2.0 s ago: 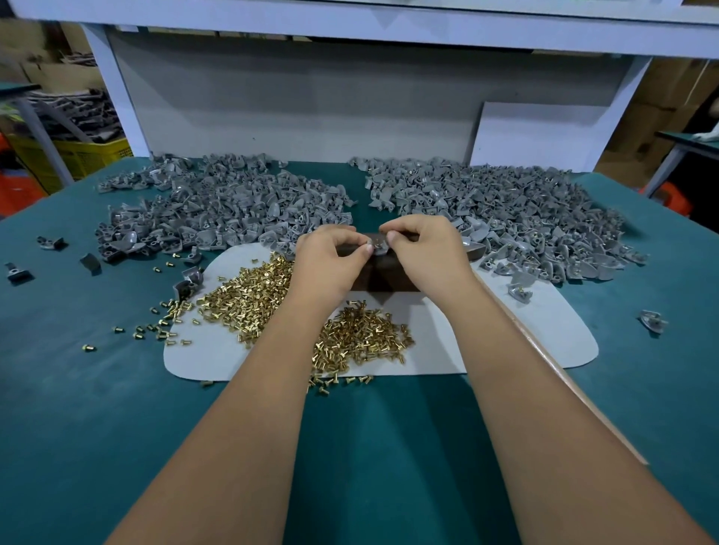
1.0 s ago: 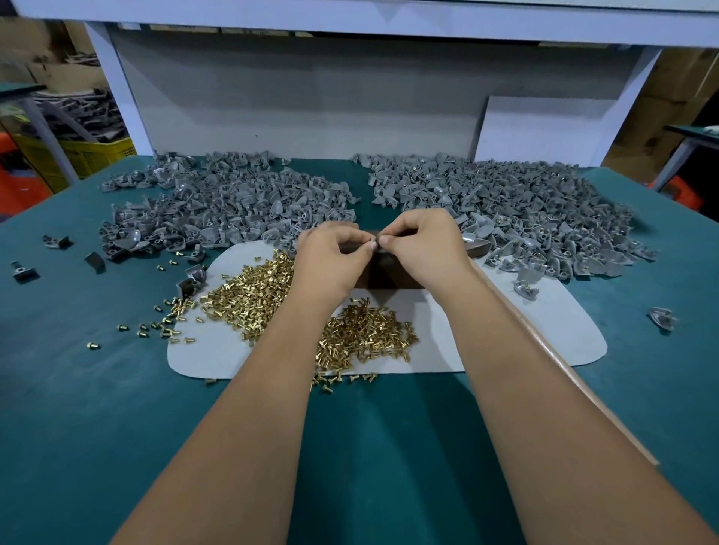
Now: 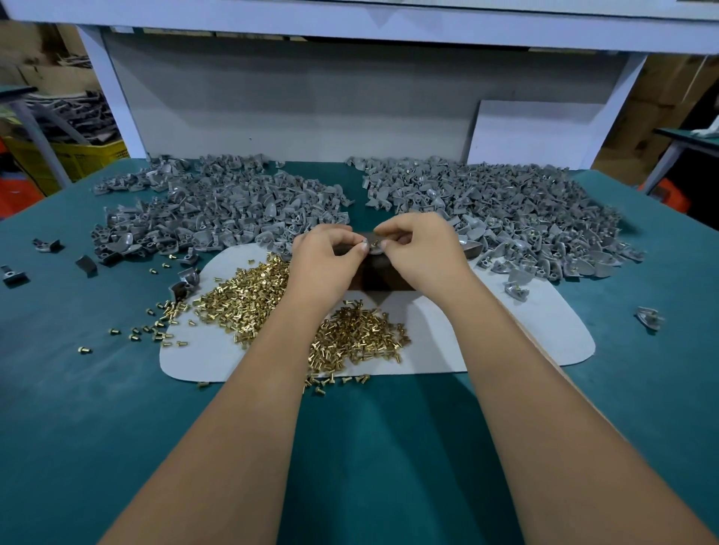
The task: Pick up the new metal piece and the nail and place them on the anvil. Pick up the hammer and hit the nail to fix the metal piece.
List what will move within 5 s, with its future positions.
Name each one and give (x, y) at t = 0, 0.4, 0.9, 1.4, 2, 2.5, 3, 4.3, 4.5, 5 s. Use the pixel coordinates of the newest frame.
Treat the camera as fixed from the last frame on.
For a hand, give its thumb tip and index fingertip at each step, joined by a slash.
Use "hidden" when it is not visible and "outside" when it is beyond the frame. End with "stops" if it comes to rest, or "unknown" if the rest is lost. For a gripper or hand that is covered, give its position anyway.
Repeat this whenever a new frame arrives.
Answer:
wooden-handled hammer: (528, 336) (528, 336) (528, 336) (528, 336) (528, 336) (528, 336) hidden (508, 278) (498, 286) (494, 288)
right hand: (386, 240)/(372, 232) (379, 234)/(373, 238) (377, 236)/(372, 240) (381, 234)/(372, 240) (376, 233)/(370, 236) (376, 238)/(373, 242) (426, 202)/(423, 234) (448, 246)/(427, 188) (434, 251)/(413, 190) (432, 255)/(413, 193)

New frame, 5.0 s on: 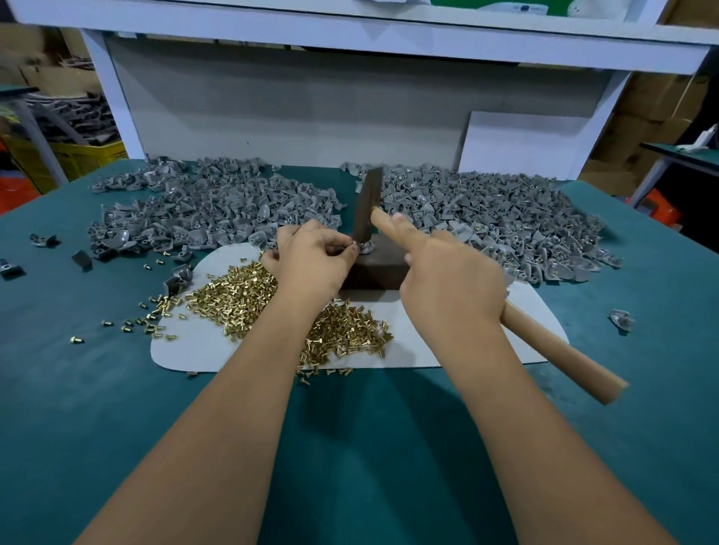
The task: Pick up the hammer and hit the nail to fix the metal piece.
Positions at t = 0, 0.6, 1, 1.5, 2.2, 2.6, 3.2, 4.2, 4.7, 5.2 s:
wooden-handled hammer: (469, 285) (475, 281) (476, 272) (475, 295) (514, 319) (509, 322) (504, 339) (504, 339) (504, 339) (487, 317)
right hand: (415, 255)/(398, 195) (427, 254)/(414, 193) (426, 249)/(416, 186) (423, 259)/(407, 202) (472, 272)/(467, 272) (455, 273)/(461, 285) (378, 239)/(368, 239) (376, 231)/(370, 244) (388, 229)/(373, 231) (468, 292)/(464, 278)

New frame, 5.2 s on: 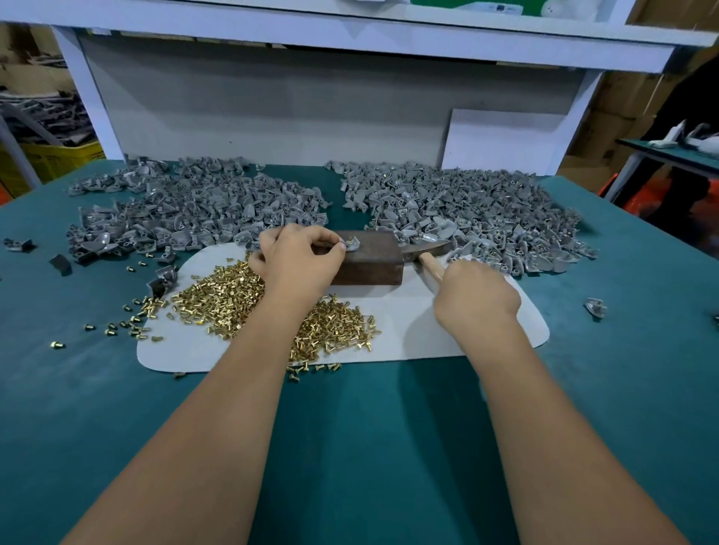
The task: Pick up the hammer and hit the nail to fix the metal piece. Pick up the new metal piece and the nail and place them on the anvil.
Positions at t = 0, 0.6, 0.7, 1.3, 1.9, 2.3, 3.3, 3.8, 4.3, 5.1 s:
wooden-handled hammer: (472, 309) (484, 265) (476, 270) (461, 278) (474, 253) (467, 274) (472, 300) stops
left hand: (342, 239)/(343, 242) (345, 237)/(342, 247) (345, 238)/(342, 248) (345, 237)/(342, 243) (345, 238)/(345, 244) (345, 237)/(345, 243) (356, 237)/(360, 237) (341, 236)/(347, 237) (314, 230)/(332, 225) (196, 223)/(204, 222)
right hand: (452, 285)/(449, 272) (435, 235)/(426, 195) (430, 239)/(420, 195) (414, 255)/(396, 207) (433, 231)/(429, 176) (420, 241)/(410, 197) (386, 251)/(379, 230) (349, 242)/(346, 234) (369, 219)/(373, 192) (281, 285)/(267, 282)

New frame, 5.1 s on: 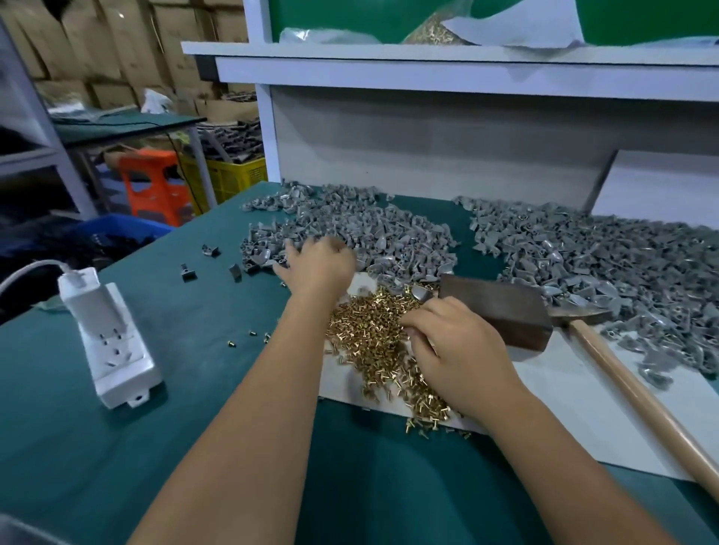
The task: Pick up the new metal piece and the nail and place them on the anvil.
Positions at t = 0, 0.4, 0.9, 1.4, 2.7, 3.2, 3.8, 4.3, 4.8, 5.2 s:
gray metal piece: hidden hidden hidden hidden hidden hidden (491, 235) (481, 281) (490, 293) (490, 293)
left hand: (340, 254)/(344, 252) (248, 231)/(230, 215) (279, 221)/(270, 205) (313, 215)/(326, 202) (372, 251)/(370, 249) (398, 228)/(398, 241) (425, 240)/(429, 246) (404, 270)/(393, 271) (448, 273)/(481, 267) (458, 279)/(487, 266)
right hand: (416, 331)/(402, 324) (410, 329)/(397, 320) (414, 329)/(401, 319) (423, 324)/(409, 319) (386, 351)/(384, 354) (515, 248)/(492, 247) (491, 224)/(486, 237) (473, 280)/(471, 277) (447, 363)/(439, 360) (435, 378)/(431, 360)

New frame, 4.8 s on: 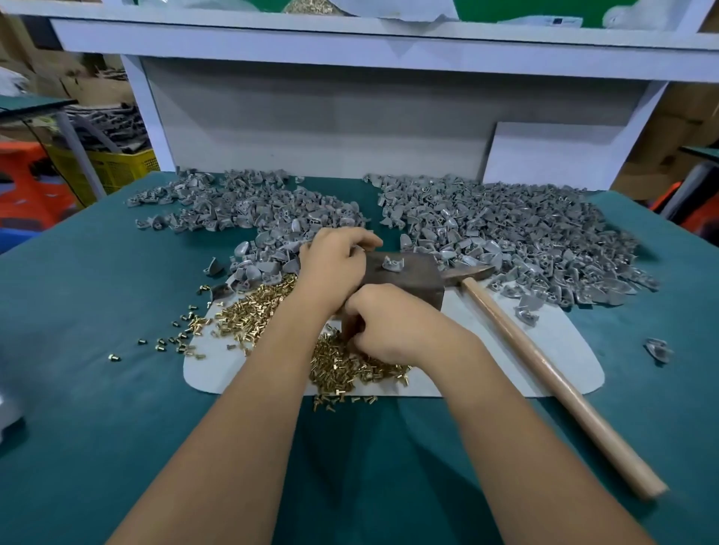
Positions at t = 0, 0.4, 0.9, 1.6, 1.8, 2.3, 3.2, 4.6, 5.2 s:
small brass nail: hidden hidden (345, 347) (389, 257) (384, 260) (381, 260) hidden hidden hidden
left hand: (350, 249)/(381, 241) (361, 254)/(385, 238) (383, 264)/(392, 253) (378, 258)/(380, 258) (378, 259)/(379, 258) (379, 262)/(380, 260) (378, 261)/(385, 263) (380, 260)/(384, 260) (378, 262)/(387, 266)
right hand: (355, 337)/(348, 335) (344, 354)/(339, 337) (347, 347)/(339, 341) (391, 254)/(385, 252) (385, 254)/(382, 256) (380, 253)/(378, 260) (388, 252)/(384, 261) stops

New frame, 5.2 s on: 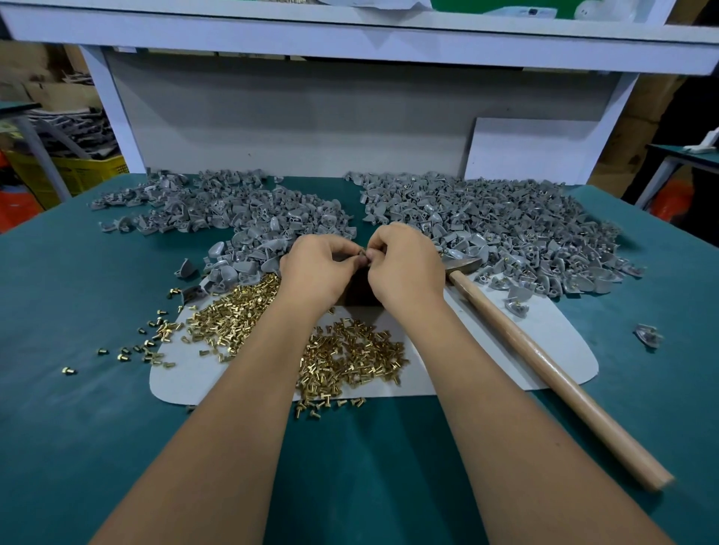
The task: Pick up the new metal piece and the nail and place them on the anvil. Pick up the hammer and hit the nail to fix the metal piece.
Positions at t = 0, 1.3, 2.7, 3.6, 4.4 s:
wooden-handled hammer: (526, 349) (526, 349) (544, 297) (489, 292) (490, 290)
left hand: (362, 256)/(372, 260) (363, 252)/(370, 252) (355, 251)/(358, 250) stops
right hand: (372, 243)/(369, 252) (400, 231)/(385, 229) (493, 254)/(504, 241) (429, 258)/(412, 201) (434, 251)/(422, 189)

